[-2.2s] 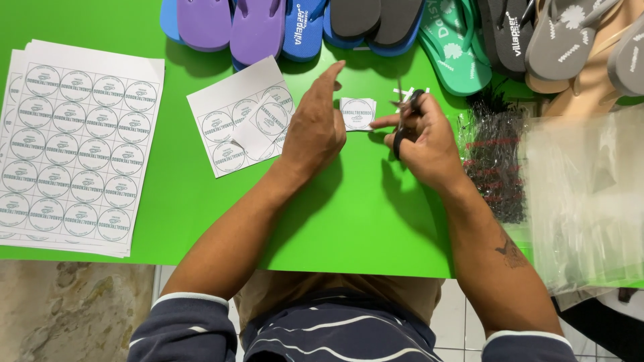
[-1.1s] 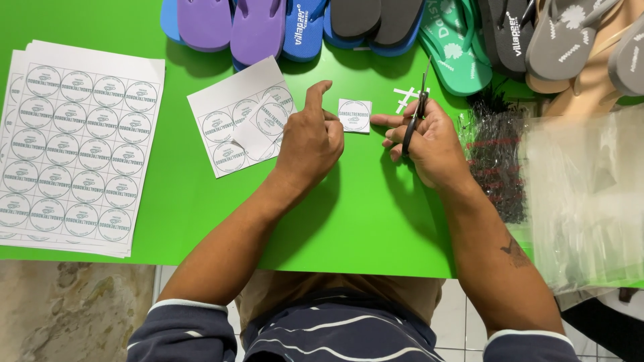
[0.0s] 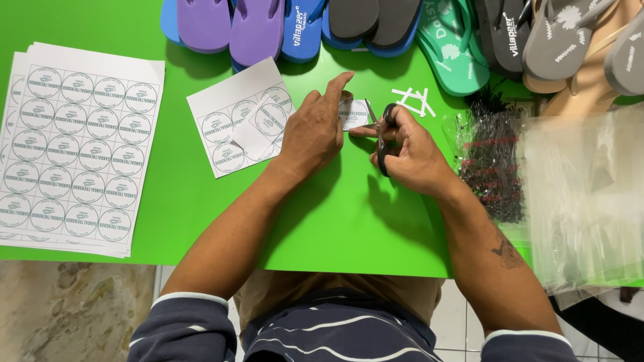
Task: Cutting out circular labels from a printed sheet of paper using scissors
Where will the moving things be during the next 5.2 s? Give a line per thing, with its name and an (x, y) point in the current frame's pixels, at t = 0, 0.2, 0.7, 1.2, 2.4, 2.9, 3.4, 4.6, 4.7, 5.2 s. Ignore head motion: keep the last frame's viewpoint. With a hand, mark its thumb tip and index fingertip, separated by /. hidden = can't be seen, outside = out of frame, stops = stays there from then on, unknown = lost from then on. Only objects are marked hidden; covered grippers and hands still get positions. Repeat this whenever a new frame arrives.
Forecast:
black-handled scissors: (381, 133) (386, 131) (443, 99) (442, 100) (457, 100) (419, 112) (441, 105) (374, 147) stops
paper piece with one round label: (268, 121) (268, 121) (269, 118) (267, 120) (313, 65) (322, 73) (352, 94) stops
left hand: (326, 115)/(347, 74) (326, 112)/(346, 66) (280, 131)/(242, 94) (276, 138)/(249, 108) (317, 77)/(311, 76) (335, 87)/(325, 82) (360, 100)/(352, 109) (356, 102)/(348, 115) stops
right hand: (372, 157)/(377, 134) (365, 153)/(377, 127) (407, 102)/(415, 97) (407, 104)/(414, 99) (424, 98)/(430, 93) (379, 121)/(383, 125) (398, 107)/(394, 122) (359, 154)/(366, 188) stops

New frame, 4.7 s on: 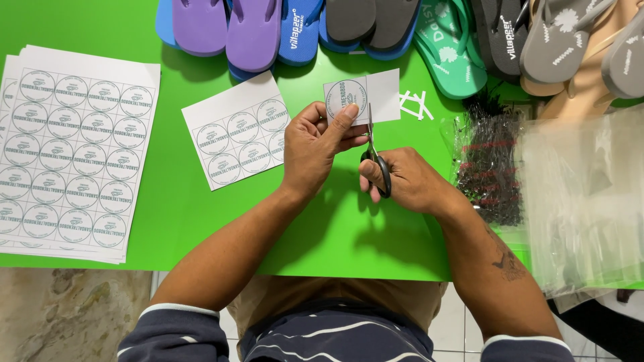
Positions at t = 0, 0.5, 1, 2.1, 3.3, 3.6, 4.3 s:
left hand: (354, 106)/(347, 119) (354, 106)/(347, 118) (352, 104)/(346, 116) (351, 103)/(344, 115) (346, 96)/(339, 105) stops

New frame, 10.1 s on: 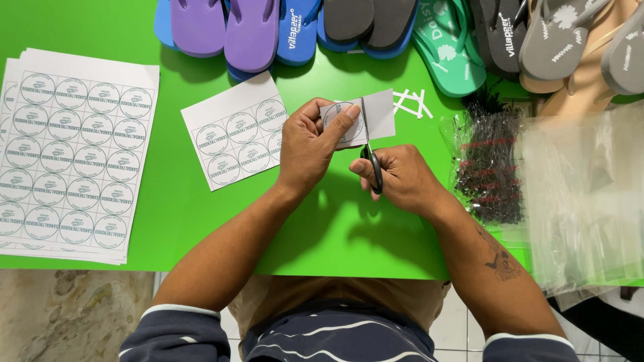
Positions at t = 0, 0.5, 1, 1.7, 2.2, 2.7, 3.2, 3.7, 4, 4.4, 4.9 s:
black-handled scissors: (368, 147) (367, 146) (368, 145) (367, 145) (367, 145) (363, 161) (444, 125) (496, 105) (498, 115) (436, 121) (449, 117)
paper piece with one round label: (343, 123) (342, 123) (343, 123) (342, 124) (342, 124) (340, 130) (348, 133) (344, 128) (350, 124) (362, 119) (360, 117)
blank white paper offcut: hidden hidden hidden hidden hidden (366, 110) (375, 113) (426, 87) (398, 114) stops
left hand: (354, 109)/(346, 114) (352, 107)/(346, 113) (354, 110)/(348, 114) (355, 108)/(347, 109) (354, 109)/(346, 109) (353, 112)/(334, 99) (366, 119)/(349, 103) (360, 115)/(346, 98) (352, 110)/(346, 95) (358, 111)/(352, 96) (371, 122)/(361, 128)
right hand: (351, 159)/(365, 190) (349, 161)/(364, 190) (350, 160)/(364, 189) (348, 159)/(365, 188) (347, 158)/(365, 189) (341, 171)/(366, 197) (380, 127)/(400, 112) (438, 93)/(465, 85) (438, 89)/(457, 85) (375, 131)/(402, 109) (392, 115)/(404, 107)

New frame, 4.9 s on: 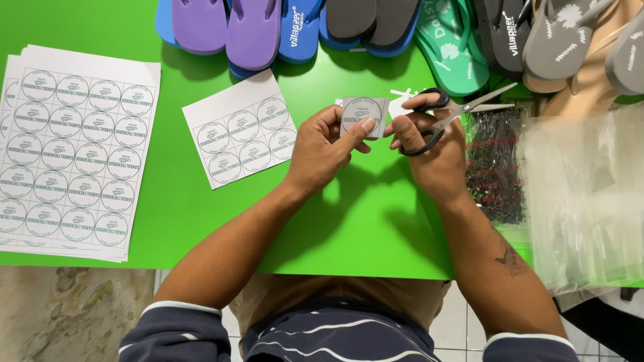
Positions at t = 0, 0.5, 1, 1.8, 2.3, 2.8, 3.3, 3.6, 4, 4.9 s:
black-handled scissors: (451, 117) (373, 149) (370, 150) stops
paper piece with one round label: (362, 117) (337, 95) (342, 100) (345, 102) (343, 101) (341, 100) (341, 99) (341, 99) (336, 104) (341, 110)
left hand: (373, 122)/(363, 127) (348, 98)/(341, 106) (352, 102)/(343, 113) (356, 104)/(346, 115) (355, 102)/(348, 111) (355, 101)/(347, 110) (354, 100)/(346, 111) (354, 99)/(346, 109) (351, 96)/(345, 103) (351, 103)/(346, 109)
right hand: (394, 114)/(406, 106) (359, 156)/(360, 185) (356, 160)/(363, 191) (356, 158)/(364, 191) (355, 158)/(365, 193) (353, 156)/(365, 193) stops

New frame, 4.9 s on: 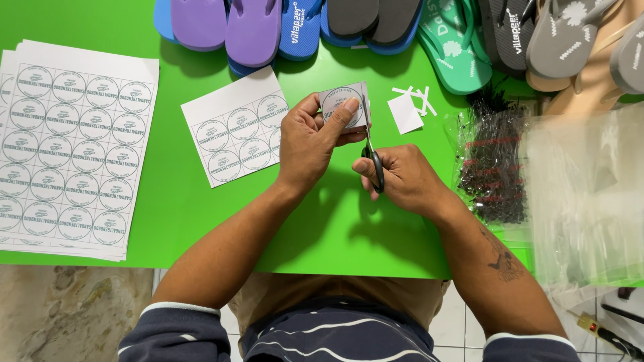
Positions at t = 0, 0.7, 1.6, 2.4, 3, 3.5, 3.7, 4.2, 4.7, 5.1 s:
paper piece with one round label: (343, 108) (343, 107) (348, 113) (347, 113) (345, 114) (349, 120) stops

